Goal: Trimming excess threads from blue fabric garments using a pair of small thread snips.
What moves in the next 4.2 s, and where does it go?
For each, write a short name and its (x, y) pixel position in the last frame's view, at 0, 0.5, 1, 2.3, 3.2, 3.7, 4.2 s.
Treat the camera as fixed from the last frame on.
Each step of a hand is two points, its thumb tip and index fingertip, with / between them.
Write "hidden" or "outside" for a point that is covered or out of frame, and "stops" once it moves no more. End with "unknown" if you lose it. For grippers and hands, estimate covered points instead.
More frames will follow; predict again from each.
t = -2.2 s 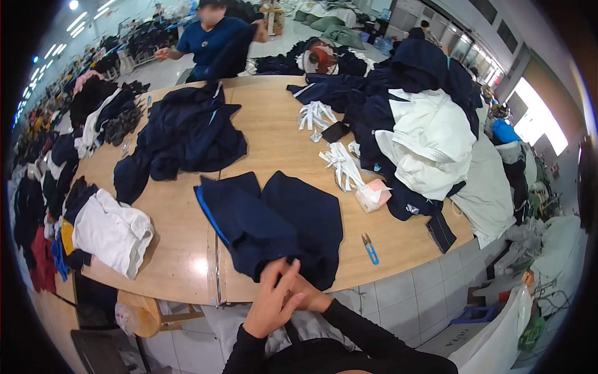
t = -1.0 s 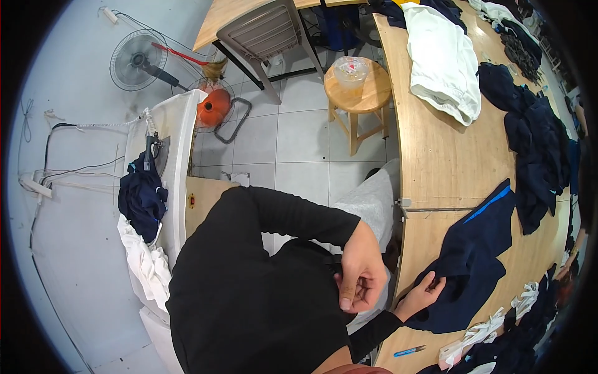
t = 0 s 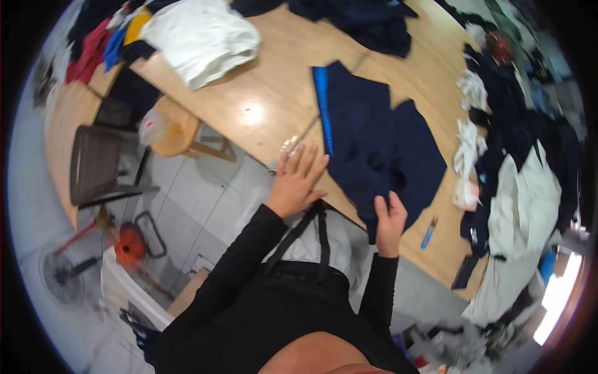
navy shorts with blue stripe: (378, 145) (382, 158) (392, 162) (380, 157) (371, 165) (369, 165) (380, 169)
right hand: (379, 198)/(378, 190) (389, 208)/(395, 198) (462, 235)/(443, 251) (400, 217)/(402, 215) (402, 223)/(398, 221) (405, 203)/(398, 206) (400, 213)/(396, 210)

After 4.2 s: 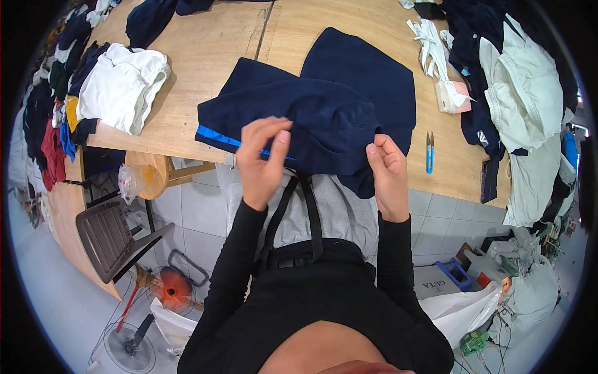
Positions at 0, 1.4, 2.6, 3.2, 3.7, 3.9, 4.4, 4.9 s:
navy shorts with blue stripe: (322, 110) (320, 111) (319, 111) (320, 112) (330, 109) (329, 110) (330, 110) (343, 113)
blue thread snips: (430, 153) (430, 153) (347, 182) (338, 176) (340, 167) (368, 164) (369, 160) (427, 161)
left hand: (284, 134)/(285, 124) (326, 159)/(327, 160) (314, 157)/(313, 161) (318, 164)/(316, 165) (322, 165)/(324, 162) (311, 165)/(313, 165) (254, 138)/(236, 111) (313, 158)/(307, 148)
right hand: (370, 145)/(364, 144) (377, 144)/(379, 133) (341, 180)/(350, 165) (333, 178)/(342, 168) (341, 173)/(350, 167) (347, 161)/(367, 148) (353, 156)/(359, 153) (416, 155)/(416, 150)

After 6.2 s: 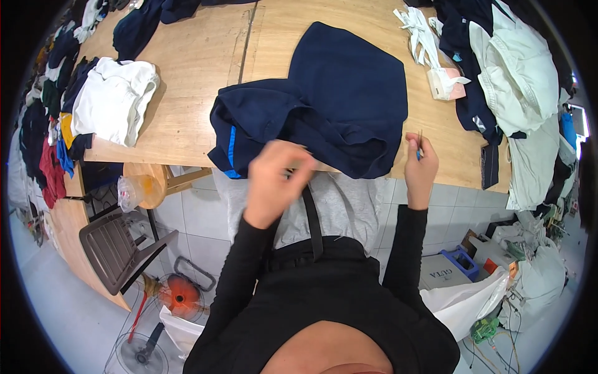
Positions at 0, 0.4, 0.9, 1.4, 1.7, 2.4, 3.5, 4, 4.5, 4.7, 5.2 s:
navy shorts with blue stripe: (313, 110) (320, 107) (321, 105) (306, 99) (305, 98) (301, 105) (306, 106) (308, 107) (301, 106) (325, 101) (311, 101)
blue thread snips: (420, 148) (424, 146) (428, 153) (425, 150) (423, 149) (425, 149) (419, 147) (365, 183) (367, 187) (370, 173) (413, 135)
left hand: (310, 164)/(306, 157) (354, 186)/(353, 167) (327, 140)/(326, 118) (239, 114)/(222, 91) (248, 128)/(227, 109) (286, 139)/(281, 118) (315, 158)/(301, 126) (324, 171)/(303, 140) (316, 166)/(294, 133) (316, 161)/(294, 129) (280, 151)/(267, 114)
right hand: (412, 139)/(407, 136) (420, 136)/(416, 132) (426, 142)/(423, 137) (423, 139)/(418, 135) (422, 138)/(416, 134) (422, 138)/(418, 134) (413, 134)/(407, 130) (333, 163)/(344, 160) (339, 170)/(347, 165) (346, 160)/(355, 156) (408, 136)/(418, 130)

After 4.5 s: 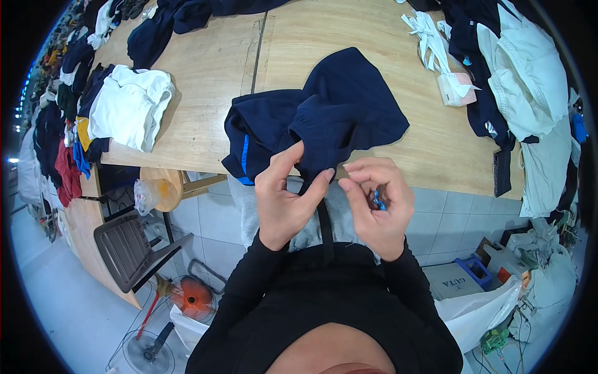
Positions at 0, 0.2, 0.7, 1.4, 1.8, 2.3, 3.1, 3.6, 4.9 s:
navy shorts with blue stripe: (316, 117) (338, 113) (327, 111) (284, 53) (297, 56) (302, 56) (261, 65) (260, 78) (269, 100)
blue thread snips: (377, 198) (383, 184) (430, 144) (424, 139) (435, 140) (438, 142) (430, 131) (435, 136) (435, 136)
left hand: (329, 176)/(308, 143) (330, 171)/(309, 139) (296, 159)/(283, 124) (203, 60)/(181, 38) (299, 149)/(280, 123) (284, 121)/(288, 108) (345, 68)/(339, 54) (241, 149)/(233, 133) (280, 156)/(295, 139)
right hand: (351, 180)/(358, 177) (359, 171)/(367, 167) (423, 145)/(434, 139) (422, 138)/(434, 131) (430, 135)/(443, 130) (434, 141)/(444, 135) (425, 130)/(431, 126) (432, 135)/(438, 132) (438, 136)/(446, 133)

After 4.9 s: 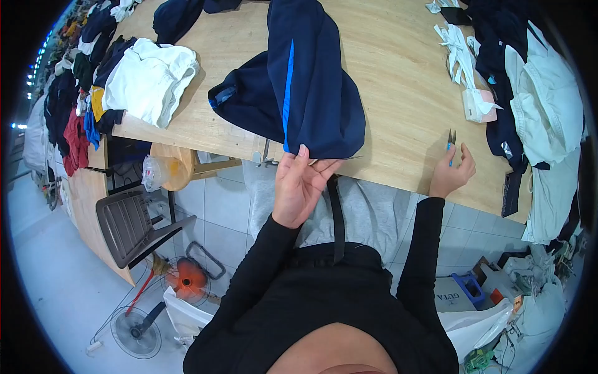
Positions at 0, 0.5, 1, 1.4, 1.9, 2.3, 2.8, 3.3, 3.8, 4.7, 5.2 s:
blue thread snips: (451, 147) (450, 153) (450, 153) (450, 153) (450, 153) (450, 153) (450, 153) (448, 151) (384, 175) (341, 173) (343, 177)
left hand: (302, 147)/(318, 131) (314, 180)/(316, 158) (315, 164)/(314, 148) (314, 164)/(309, 147) (315, 168)/(303, 154) (328, 163)/(313, 148) (317, 152)/(313, 149) (301, 158)/(301, 162) (307, 165)/(305, 169) (326, 172)/(312, 172) (322, 170)/(309, 172)
right hand: (454, 147)/(462, 145) (336, 180)/(354, 172) (349, 173)/(355, 172) (336, 173)/(341, 177) (341, 185)/(348, 189) (332, 188)/(340, 191) (332, 189)/(339, 191) (444, 153)/(451, 149) (374, 172)/(383, 160) (339, 175)/(358, 176) (339, 181)/(359, 179)

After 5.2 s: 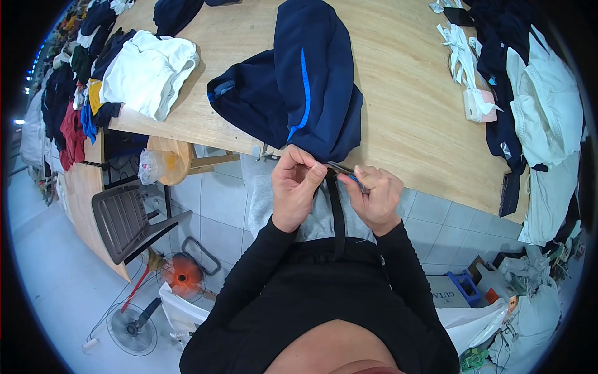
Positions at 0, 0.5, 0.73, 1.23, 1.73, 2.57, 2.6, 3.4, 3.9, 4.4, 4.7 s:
blue thread snips: (346, 172) (352, 170) (421, 152) (423, 131) stops
left hand: (324, 165)/(310, 167) (322, 163)/(310, 164) (207, 141)/(198, 135) (300, 333)/(451, 335) (483, 298)/(495, 222) (506, 288)/(504, 236) (506, 286)/(503, 233) (498, 288)/(499, 245) (490, 294)/(496, 263) (376, 162)/(373, 163) (215, 98)/(203, 97)
right hand: (340, 176)/(361, 174) (343, 172)/(364, 169) (403, 151)/(422, 150) (414, 127)/(428, 128) (415, 131)/(428, 131) (416, 129)/(429, 130) (416, 129)/(429, 130) (416, 129)/(429, 130) (416, 129)/(429, 131) (416, 132)/(429, 133) (420, 132)/(432, 129)

